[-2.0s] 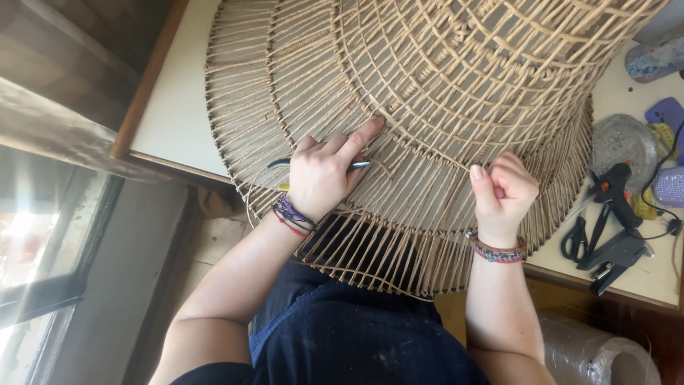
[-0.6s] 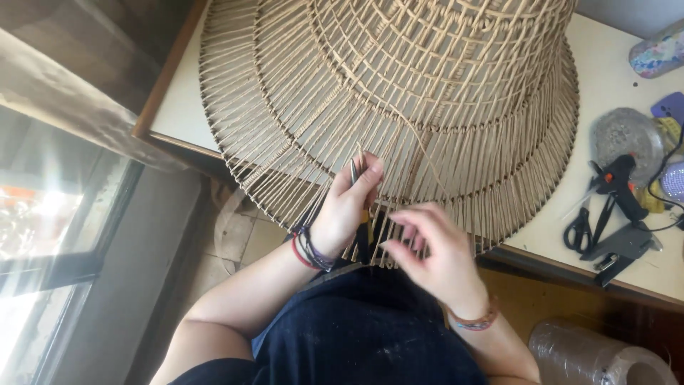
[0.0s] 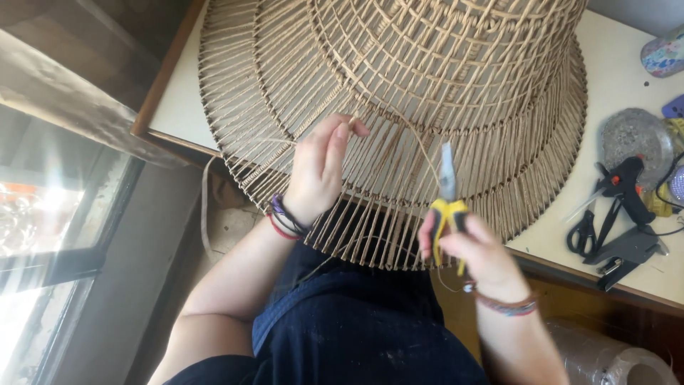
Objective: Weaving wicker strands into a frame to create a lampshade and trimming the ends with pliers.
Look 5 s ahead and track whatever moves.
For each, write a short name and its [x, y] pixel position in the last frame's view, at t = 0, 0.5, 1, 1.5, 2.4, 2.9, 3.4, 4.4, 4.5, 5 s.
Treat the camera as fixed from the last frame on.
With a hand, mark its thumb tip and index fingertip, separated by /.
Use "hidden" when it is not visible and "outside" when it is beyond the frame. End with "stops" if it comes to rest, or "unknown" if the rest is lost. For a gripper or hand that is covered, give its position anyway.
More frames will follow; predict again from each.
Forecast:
yellow and black needle-nose pliers: [449, 203] [436, 166] [430, 155] [437, 157] [455, 169] [459, 157] [463, 160] [487, 186] [472, 187] [474, 168]
long loose wicker strand: [415, 137] [396, 113] [405, 103] [401, 119] [418, 112] [421, 112] [422, 126] [439, 125] [432, 121] [440, 119]
woven wicker lampshade: [404, 94] [402, 95] [399, 94] [394, 91] [405, 82] [407, 84] [402, 84] [439, 73] [439, 73] [429, 67]
left hand: [338, 125]/[365, 134] [390, 112]/[389, 113] [391, 95]/[390, 101] [405, 134]/[384, 76] [414, 120]/[403, 127] [423, 111]/[404, 116] [430, 145]/[421, 97] [440, 131]/[436, 135] [423, 122]/[421, 122] [435, 110]/[427, 115]
right hand: [439, 238]/[423, 231] [449, 211]/[427, 204] [446, 195]/[411, 183] [452, 180]/[458, 165] [470, 208]/[448, 202] [476, 184]/[448, 191] [480, 170]/[488, 166] [499, 213]/[485, 197] [483, 213]/[456, 198] [493, 201]/[467, 201]

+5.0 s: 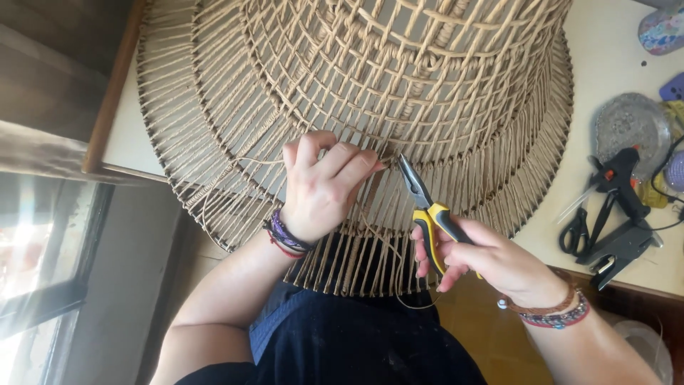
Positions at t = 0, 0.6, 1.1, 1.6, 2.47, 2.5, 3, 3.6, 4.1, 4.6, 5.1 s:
yellow and black needle-nose pliers: [430, 213] [493, 234] [459, 219] [460, 199] [530, 217] [532, 214] [612, 232] [478, 210] [476, 195] [568, 199] [507, 195]
long loose wicker strand: [389, 161] [434, 170] [410, 171] [418, 158] [469, 175] [468, 174] [548, 188] [424, 171] [435, 164] [508, 161] [469, 187]
woven wicker lampshade: [369, 109] [364, 104] [380, 116] [378, 108] [376, 114] [376, 113] [383, 113] [402, 115] [398, 108] [386, 104] [384, 116]
left hand: [378, 160]/[371, 162] [387, 170]/[380, 147] [409, 177]/[398, 183] [405, 166]/[411, 167] [406, 176]/[383, 134] [406, 177]/[377, 130] [456, 206]/[471, 167] [411, 176]/[410, 188] [415, 168]/[406, 173] [421, 190]/[417, 156] [388, 209]/[315, 159]
right hand: [447, 254]/[421, 250] [504, 260]/[515, 240] [478, 252]/[450, 235] [487, 227]/[452, 232] [547, 222]/[547, 208] [549, 224]/[547, 209] [610, 242]/[618, 219] [489, 240]/[465, 221] [507, 224]/[472, 231] [571, 211]/[584, 209] [504, 212]/[507, 195]

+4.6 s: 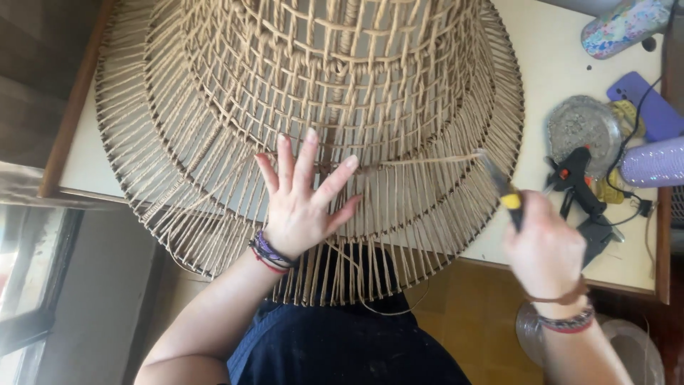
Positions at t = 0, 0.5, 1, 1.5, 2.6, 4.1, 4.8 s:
yellow and black needle-nose pliers: [510, 198] [455, 197] [466, 196] [463, 220] [214, 229] [221, 230] [216, 302]
long loose wicker strand: [433, 160] [406, 188] [414, 195] [301, 217] [295, 159] [366, 188] [346, 193]
woven wicker lampshade: [318, 111] [312, 122] [353, 128] [255, 134] [257, 109] [257, 117] [232, 138]
left hand: [367, 194]/[352, 160] [330, 213]/[251, 166] [326, 213]/[261, 151] [286, 259]/[296, 247] [240, 232]/[229, 224] [245, 235]/[229, 228] [216, 315]/[274, 269]
right hand: [513, 209]/[524, 206] [453, 214]/[455, 196] [463, 212]/[462, 192] [455, 249]/[454, 218] [294, 161]/[317, 197] [397, 206]/[390, 241] [393, 207]/[373, 230]

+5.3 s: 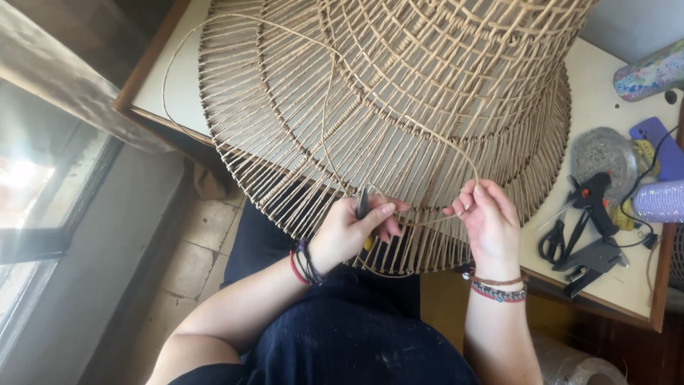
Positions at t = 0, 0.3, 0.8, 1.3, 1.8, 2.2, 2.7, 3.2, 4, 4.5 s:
yellow and black needle-nose pliers: [364, 221] [365, 216] [379, 206] [381, 209] [378, 204] [395, 211] [386, 209] [367, 204] [368, 202] [375, 199]
long loose wicker strand: [468, 161] [429, 139] [413, 126] [424, 145] [472, 168] [403, 124] [484, 184] [411, 134] [464, 177] [397, 140]
woven wicker lampshade: [404, 98] [403, 97] [404, 87] [401, 83] [405, 85] [408, 86] [412, 88] [423, 93] [424, 92] [430, 92]
left hand: [393, 205]/[403, 211] [394, 209]/[387, 224] [393, 208]/[389, 206] [393, 214]/[386, 215] [392, 209]/[387, 209] [395, 216]/[388, 213] [394, 214]/[387, 212] [381, 207]/[374, 208] [380, 208]/[374, 206] [386, 202]/[379, 198]
right hand: [479, 186]/[466, 191] [432, 153]/[431, 148] [416, 125]/[432, 157] [428, 149]/[433, 152] [486, 175]/[487, 197] [406, 125]/[407, 130] [497, 195]/[495, 214] [424, 158]/[412, 144] [478, 162]/[456, 151] [393, 159]/[396, 166]

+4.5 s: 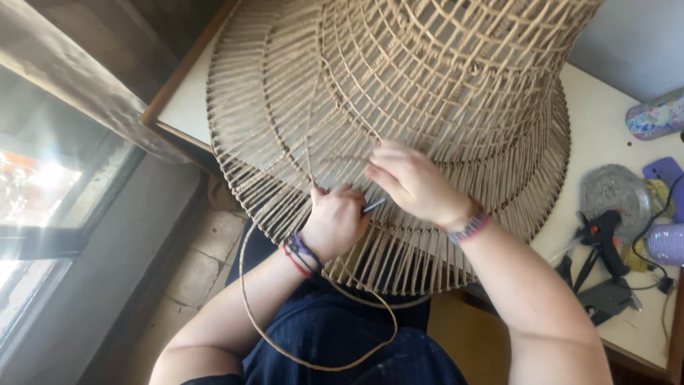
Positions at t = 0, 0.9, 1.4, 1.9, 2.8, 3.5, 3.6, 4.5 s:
long loose wicker strand: [373, 155] [372, 142] [456, 232] [373, 146] [374, 141] [438, 206] [438, 206] [474, 239]
left hand: [367, 217]/[361, 213] [362, 221]/[358, 222] [362, 221]/[358, 218] [361, 218]/[356, 218] [363, 217]/[361, 219] [353, 214]/[362, 218] [358, 216]/[360, 218] [360, 208]/[359, 217]
right hand: [366, 173]/[374, 181] [393, 159]/[372, 149] [463, 252]/[473, 269] [380, 163]/[371, 155] [396, 158]/[372, 157] [482, 215]/[457, 202] [448, 172]/[414, 158] [475, 273]/[472, 272]

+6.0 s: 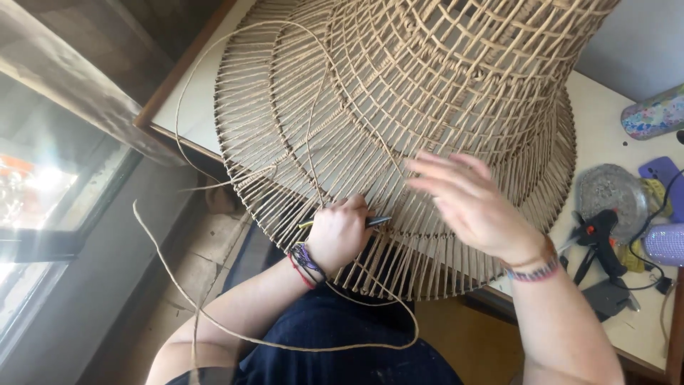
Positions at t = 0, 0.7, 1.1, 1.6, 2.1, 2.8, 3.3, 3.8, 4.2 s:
long loose wicker strand: [400, 171] [360, 151] [481, 252] [377, 149] [484, 222] [375, 140] [475, 234] [378, 144] [349, 143]
left hand: [366, 215]/[364, 222] [371, 219]/[361, 224] [364, 229]/[357, 225] [370, 220]/[362, 226] [363, 218]/[357, 222] [367, 217]/[357, 225] [363, 218]/[358, 221] [368, 222]/[360, 222] [368, 226]/[360, 219]
right hand: [433, 198]/[410, 184] [363, 158]/[374, 165] [481, 283]/[500, 303] [385, 164]/[369, 159] [485, 248]/[493, 260] [384, 156]/[373, 153] [473, 271]/[483, 281] [402, 147]/[380, 143] [351, 152]/[373, 165]

